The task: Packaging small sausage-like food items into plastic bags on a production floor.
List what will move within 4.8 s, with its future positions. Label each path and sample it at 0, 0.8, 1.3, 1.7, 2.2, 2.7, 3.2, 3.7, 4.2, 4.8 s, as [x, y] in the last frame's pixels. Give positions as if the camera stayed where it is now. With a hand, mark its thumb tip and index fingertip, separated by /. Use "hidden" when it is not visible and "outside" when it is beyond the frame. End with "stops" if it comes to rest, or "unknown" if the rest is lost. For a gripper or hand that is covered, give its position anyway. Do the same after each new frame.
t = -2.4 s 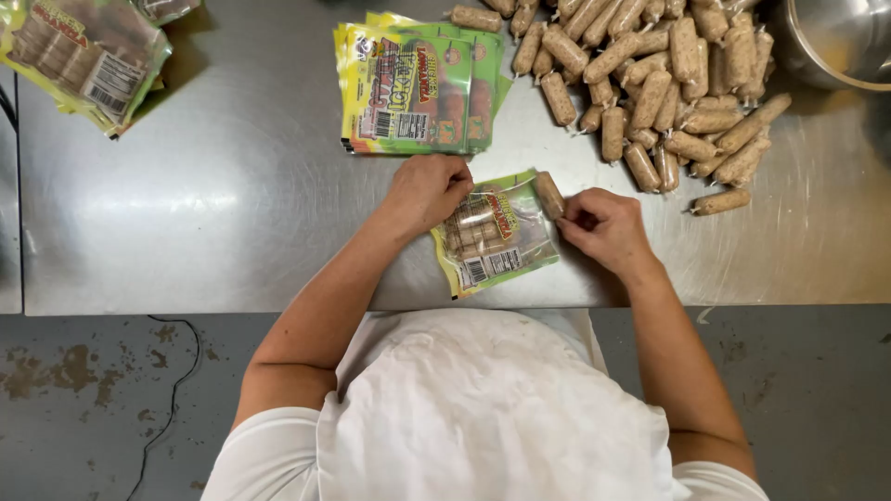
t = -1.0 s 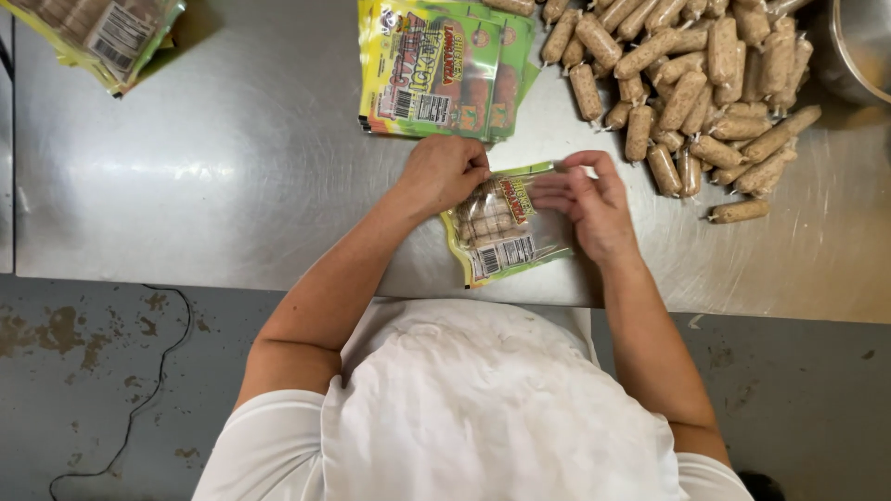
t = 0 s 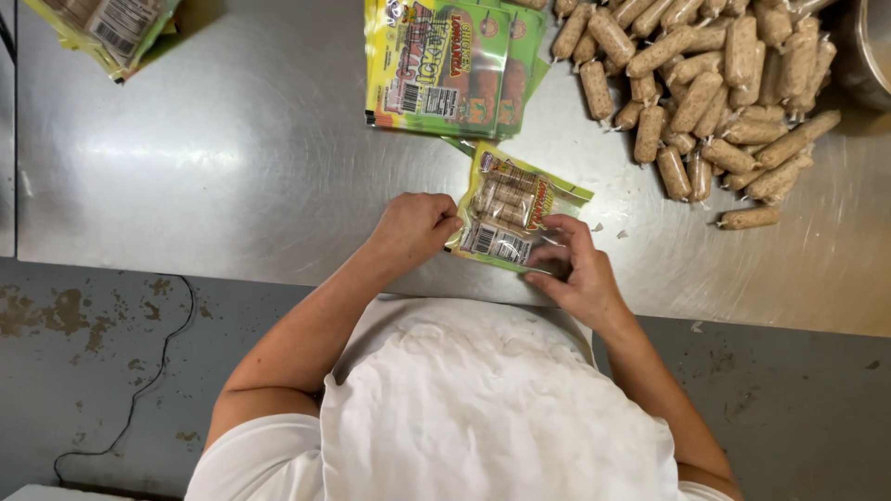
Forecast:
green and yellow plastic bag: [515, 212] [520, 202] [398, 142] outside hidden hidden hidden hidden hidden hidden
green and yellow plastic bag: [440, 64] [440, 64] [440, 64] [440, 64] [435, 55] [449, 75] [502, 202] [500, 198] [506, 194] [528, 199]
left hand: [457, 224]/[452, 223] [525, 285]/[533, 245] [347, 125]/[355, 120] outside [447, 131]/[454, 108] [464, 126]/[458, 122] [548, 241]/[525, 213] [539, 219]/[530, 203] [545, 218]/[537, 218] [503, 151]/[494, 131]
right hand: [528, 279]/[545, 220] [541, 281]/[559, 227] [591, 213]/[594, 196] [562, 194]/[558, 189] [574, 109]/[566, 91] [566, 180]/[560, 167] [564, 226]/[563, 216] [575, 220]/[573, 214] [585, 200]/[569, 202] [571, 208]/[535, 194]

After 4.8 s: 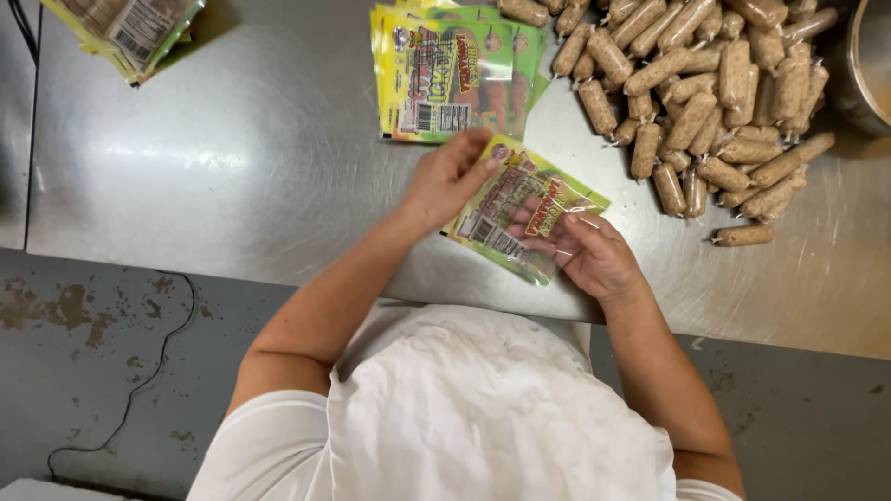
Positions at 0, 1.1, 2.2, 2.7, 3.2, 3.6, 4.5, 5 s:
green and yellow plastic bag: [526, 210] [536, 265] [514, 224] [510, 231] [514, 232] [510, 233] stops
pair of wrapped sausages: hidden hidden [647, 128] [620, 225] [540, 232] [527, 235] hidden hidden
small wrapped sausage: hidden hidden hidden [639, 274] [754, 323] [758, 309] [547, 209] hidden
small wrapped sausage: hidden hidden hidden hidden hidden [626, 267] [531, 231] hidden
left hand: [502, 162]/[495, 143] [542, 241]/[539, 244] [502, 189]/[498, 168] [565, 209]/[568, 207] [535, 186]/[531, 180] [525, 185]/[528, 176] [512, 188]/[505, 185] [510, 189]/[503, 186]
right hand: [568, 220]/[532, 205] [499, 295]/[499, 273] [631, 133]/[619, 113] [611, 248]/[636, 201] [554, 243]/[554, 220] [744, 307]/[778, 292] [563, 223]/[568, 195] [568, 196]/[565, 169]

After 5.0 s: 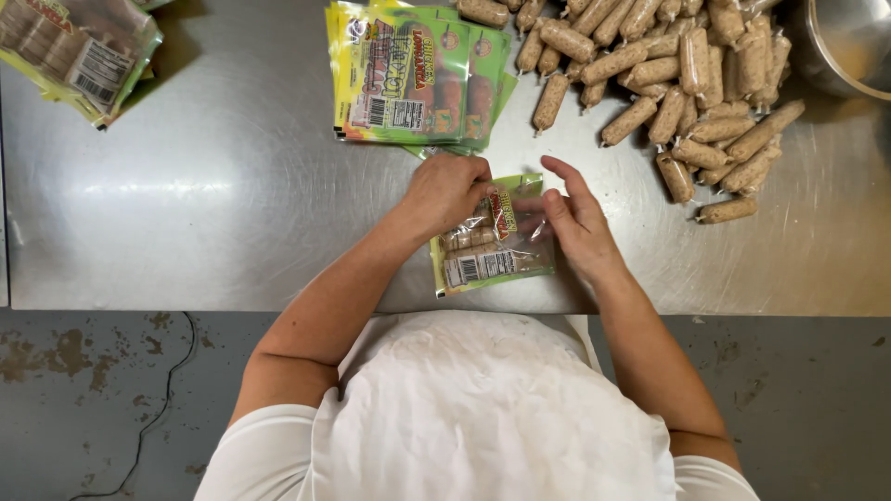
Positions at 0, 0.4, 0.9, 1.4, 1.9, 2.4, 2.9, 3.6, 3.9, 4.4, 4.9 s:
green and yellow plastic bag: [493, 234] [486, 236] [484, 239] [480, 246] [499, 236] [501, 221] [503, 223] [198, 15] outside stops
green and yellow plastic bag: [406, 79] [406, 79] [406, 79] [406, 79] [406, 79] [406, 79] [406, 79] [406, 79] [406, 79] [399, 68] [463, 172]
small wrapped sausage: [674, 177] [674, 177] [561, 217] hidden hidden hidden hidden hidden hidden hidden hidden
pair of wrapped sausages: hidden hidden hidden hidden hidden hidden hidden hidden hidden [573, 40] [559, 106]
left hand: [490, 189]/[484, 186] [487, 191]/[482, 188] [476, 187]/[472, 185] [477, 191]/[471, 191] [510, 179]/[518, 163] [450, 262]/[451, 232] [479, 273]/[478, 232] [158, 68]/[165, 18] [162, 79]/[157, 11] [420, 150]/[419, 110] [469, 229]/[457, 228]
right hand: [548, 191]/[542, 163] [569, 236]/[570, 186] [578, 231]/[589, 218] [541, 198]/[544, 173] [543, 219]/[556, 175] [523, 271]/[518, 205] [533, 292]/[535, 225] [609, 231]/[610, 229] [591, 223]/[590, 218] [563, 32]/[561, 1] [554, 98]/[539, 73]

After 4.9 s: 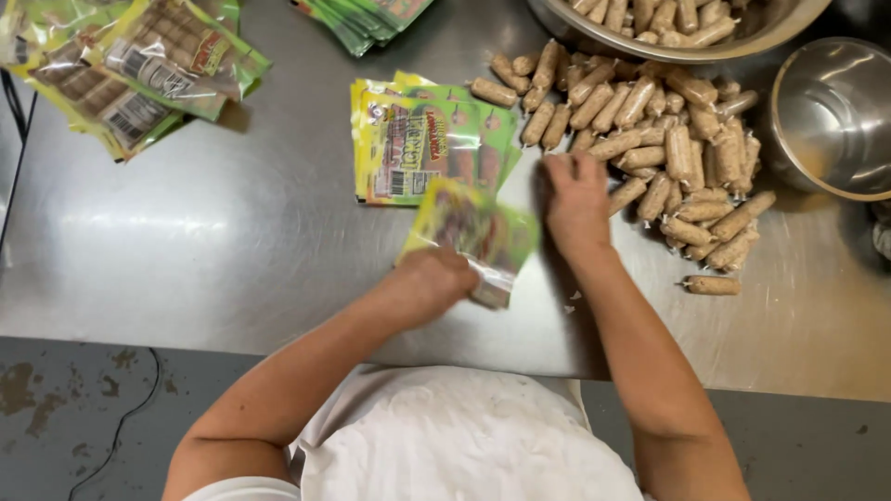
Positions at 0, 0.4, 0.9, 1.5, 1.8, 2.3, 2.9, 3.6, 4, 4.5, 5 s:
green and yellow plastic bag: [471, 239] [495, 268] [520, 274] [517, 270] [519, 268] [550, 278] [540, 292] [536, 300] [531, 296] stops
green and yellow plastic bag: hidden [435, 254] [468, 248] stops
pair of wrapped sausages: [560, 188] [577, 303] [596, 305] [597, 310] [601, 308] [566, 307] [521, 304] [521, 315] hidden hidden hidden
pair of wrapped sausages: hidden hidden hidden hidden hidden hidden hidden [636, 200] [596, 287] [525, 283] hidden
left hand: [470, 293]/[459, 292] [524, 313]/[512, 286] [542, 309]/[531, 303] [551, 305]/[543, 287] [551, 297]/[543, 286] [603, 338]/[594, 329] [533, 243]/[526, 237] [515, 264]/[512, 252] [508, 250]/[504, 248] [513, 254]/[509, 257] [508, 263]/[494, 263]
right hand: [555, 180]/[543, 158] [582, 309]/[586, 283] [596, 315]/[610, 289] [610, 322]/[621, 297] [613, 323]/[627, 300] [559, 315]/[570, 290] [538, 323]/[552, 325] [611, 227]/[624, 215] [602, 305]/[615, 276] [605, 258]/[589, 227] [685, 252]/[696, 227]

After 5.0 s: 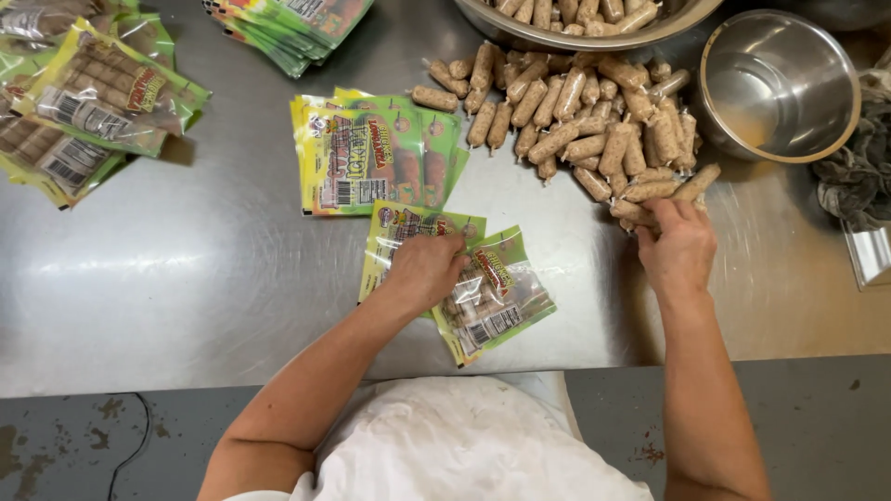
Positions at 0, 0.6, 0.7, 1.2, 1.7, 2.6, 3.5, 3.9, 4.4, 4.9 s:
green and yellow plastic bag: [490, 296] [490, 300] [489, 301] [478, 305] [303, 143] [127, 96] stops
green and yellow plastic bag: [411, 244] [411, 244] [411, 244] [411, 244] [411, 244] [412, 266] [426, 280] [429, 283] [473, 291] [471, 287]
small wrapped sausage: [635, 213] [507, 251] [487, 259] hidden hidden hidden hidden hidden hidden hidden
pair of wrapped sausages: hidden hidden hidden hidden hidden [554, 141] [520, 290] [501, 289] [469, 287] [461, 287]
left hand: [466, 263]/[454, 264] [473, 291]/[448, 273] [465, 272]/[450, 270] [453, 258]/[447, 263] [219, 176]/[224, 177] [471, 282]/[458, 264] [466, 284]/[461, 281] [482, 293]/[474, 295] [472, 220]/[470, 209] [441, 230]/[436, 232]
right hand: [640, 232]/[646, 207] [515, 263]/[507, 236] [505, 261]/[503, 236] [488, 275]/[471, 223] [591, 219]/[589, 205] [546, 141]/[537, 140] [519, 305]/[522, 271] [500, 297]/[499, 270] [481, 311]/[492, 304] [503, 311]/[483, 296]

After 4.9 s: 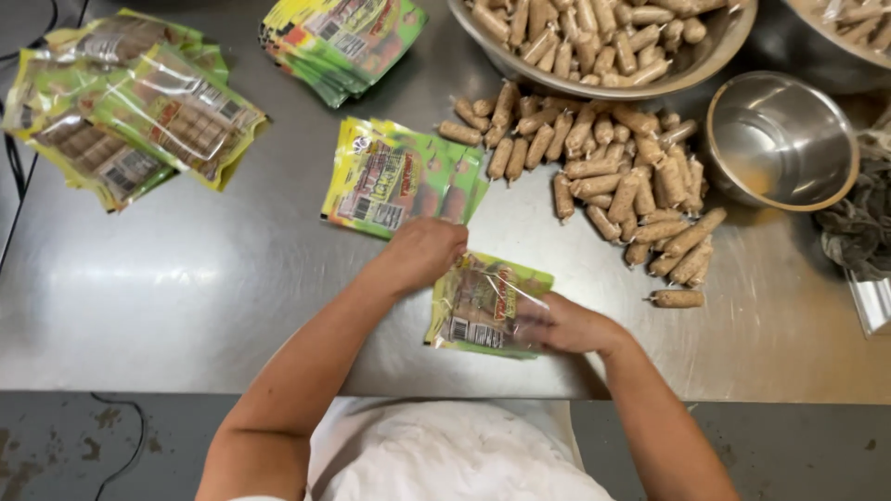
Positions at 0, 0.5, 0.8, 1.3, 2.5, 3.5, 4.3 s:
green and yellow plastic bag: [490, 306] [485, 298] [485, 296] [484, 297] [482, 298] [476, 303] [471, 309]
pair of wrapped sausages: hidden [599, 202] [565, 257] [565, 284] hidden hidden hidden
small wrapped sausage: [562, 195] [562, 195] [562, 195] [562, 195] [532, 209] [471, 275] hidden
left hand: [459, 255]/[455, 256] [464, 250]/[464, 249] [457, 252]/[454, 251] [468, 256]/[466, 250] [470, 263]/[464, 258] [453, 268]/[447, 270] [449, 269]/[443, 271]
right hand: [516, 335]/[498, 319] [571, 202]/[575, 200] [563, 271]/[549, 257] [568, 303]/[577, 292] [538, 219]/[534, 200] [510, 238]/[505, 225] [508, 307]/[488, 242]

